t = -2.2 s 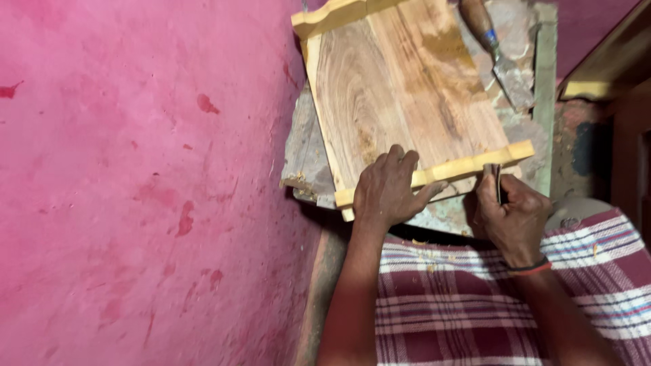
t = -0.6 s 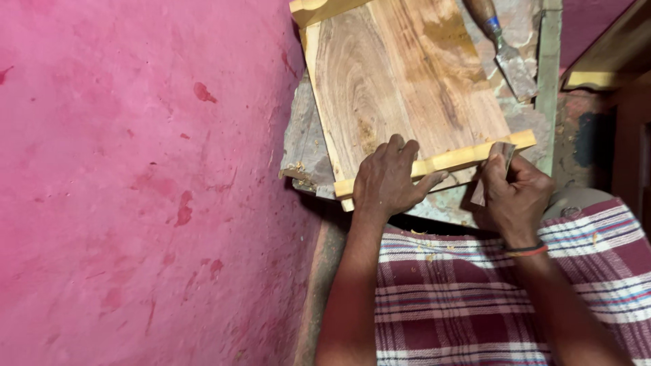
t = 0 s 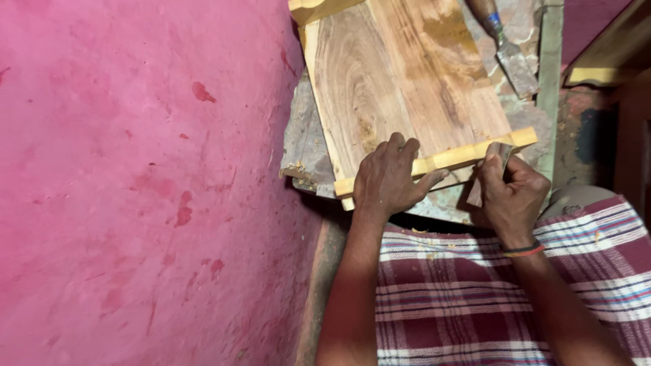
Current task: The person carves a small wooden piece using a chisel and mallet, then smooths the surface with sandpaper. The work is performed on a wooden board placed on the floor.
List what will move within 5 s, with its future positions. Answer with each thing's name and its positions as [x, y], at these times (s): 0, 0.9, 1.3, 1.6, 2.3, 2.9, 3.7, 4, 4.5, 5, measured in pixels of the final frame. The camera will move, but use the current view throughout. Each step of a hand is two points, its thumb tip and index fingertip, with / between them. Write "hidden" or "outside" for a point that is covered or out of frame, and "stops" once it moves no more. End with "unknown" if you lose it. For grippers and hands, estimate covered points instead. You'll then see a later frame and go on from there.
folded piece of sandpaper: [490, 173] [488, 176] [469, 190] [472, 189] [478, 183] [484, 178] [485, 178] [490, 176] [491, 174] [487, 178]

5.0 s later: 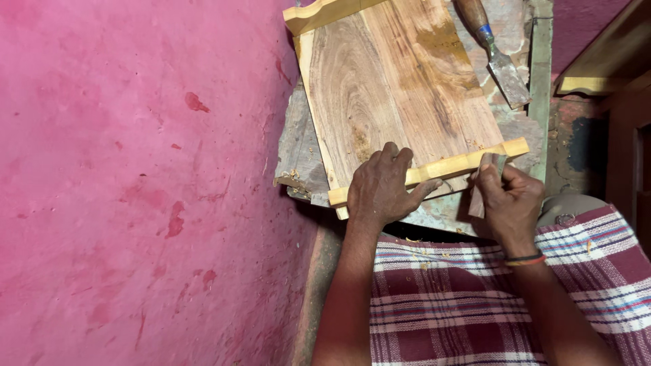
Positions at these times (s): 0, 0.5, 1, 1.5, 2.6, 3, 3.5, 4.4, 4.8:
folded piece of sandpaper: [485, 184] [492, 179] [494, 177] [492, 180] [487, 181] [508, 170] [492, 170] [493, 179] [495, 186]
right hand: [485, 166]/[477, 184] [490, 164]/[479, 175] [489, 163]/[480, 173] [487, 164]/[478, 177] [486, 158]/[474, 179] [520, 157]/[515, 164] [497, 184]/[509, 178] [484, 182]/[498, 172] [482, 190]/[495, 178]

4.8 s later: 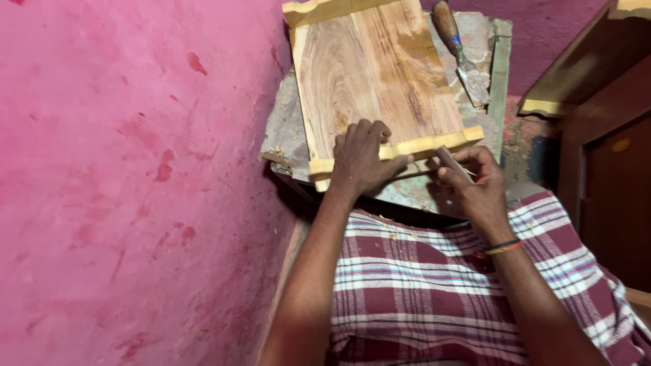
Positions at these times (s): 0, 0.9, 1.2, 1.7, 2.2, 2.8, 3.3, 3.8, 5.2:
folded piece of sandpaper: [454, 166] [410, 158] [424, 158] [440, 166] [443, 169] [447, 168] [449, 161] [445, 162] [436, 170]
left hand: [413, 159]/[386, 137] [415, 156]/[411, 145] [422, 152]/[415, 144] [435, 164]/[424, 154] [434, 163]/[433, 153] [438, 164]/[435, 158] [429, 158]/[434, 152] [434, 159]/[434, 149] [440, 175]/[435, 163]
right hand: [442, 169]/[454, 159] [429, 162]/[418, 153] [452, 158]/[441, 157] [451, 156]/[447, 166] [451, 167]/[448, 163] [457, 163]/[454, 163] [461, 156]/[454, 155] [460, 160]/[453, 154] [457, 178]/[442, 174]

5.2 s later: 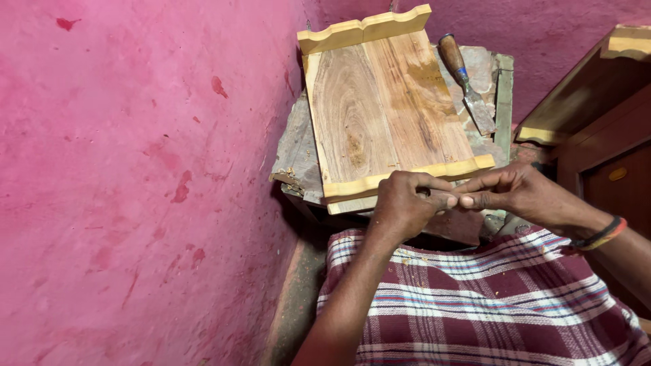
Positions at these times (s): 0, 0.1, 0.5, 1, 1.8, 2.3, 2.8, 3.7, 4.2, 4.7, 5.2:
folded piece of sandpaper: [450, 196] [449, 199] [447, 217] [448, 207] [452, 188] [452, 190] [452, 175] [452, 178] [450, 185] [450, 196] [454, 182]
left hand: [456, 202]/[448, 190] [456, 205]/[451, 193] [450, 215]/[443, 199] [441, 200]/[430, 187] [434, 180]/[419, 166] stops
right hand: [471, 204]/[454, 200] [470, 208]/[456, 202] [456, 223]/[446, 215] [457, 214]/[452, 203] [453, 178]/[459, 168] [453, 180]/[455, 175] [457, 180]/[456, 173] [457, 183]/[458, 176] [451, 182]/[457, 175] [453, 182]/[459, 172] [456, 184]/[464, 177]

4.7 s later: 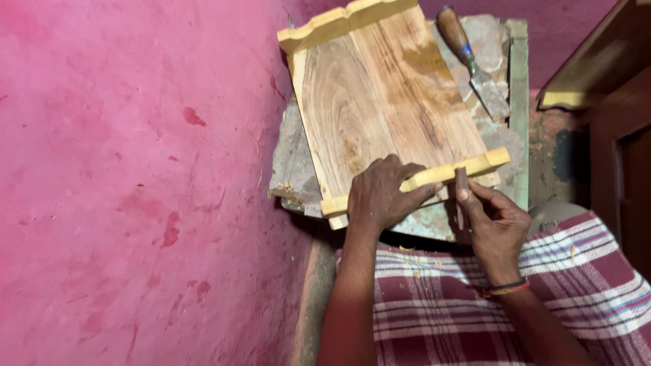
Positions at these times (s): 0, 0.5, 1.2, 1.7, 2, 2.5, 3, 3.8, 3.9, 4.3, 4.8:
folded piece of sandpaper: [462, 196] [466, 180] [462, 185] [452, 190] [454, 194] [455, 190] [470, 174] [462, 178] [453, 197] [453, 196] [473, 174]

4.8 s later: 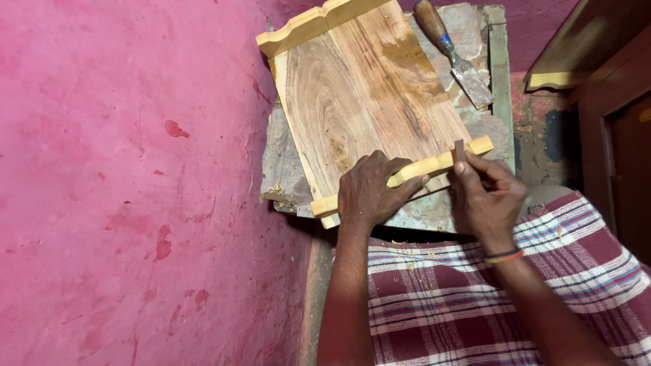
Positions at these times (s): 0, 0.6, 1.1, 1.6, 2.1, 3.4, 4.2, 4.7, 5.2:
folded piece of sandpaper: [460, 168] [441, 186] [461, 165] [447, 181] [438, 193] [444, 184] [443, 184] [450, 177] [453, 175]
right hand: [457, 175]/[460, 165] [449, 180]/[454, 168] [457, 174]/[461, 163] [449, 176]/[455, 166] [442, 192]/[448, 180] [449, 179]/[455, 174] [450, 176]/[456, 169] [452, 176]/[456, 172] [457, 171]/[460, 169]

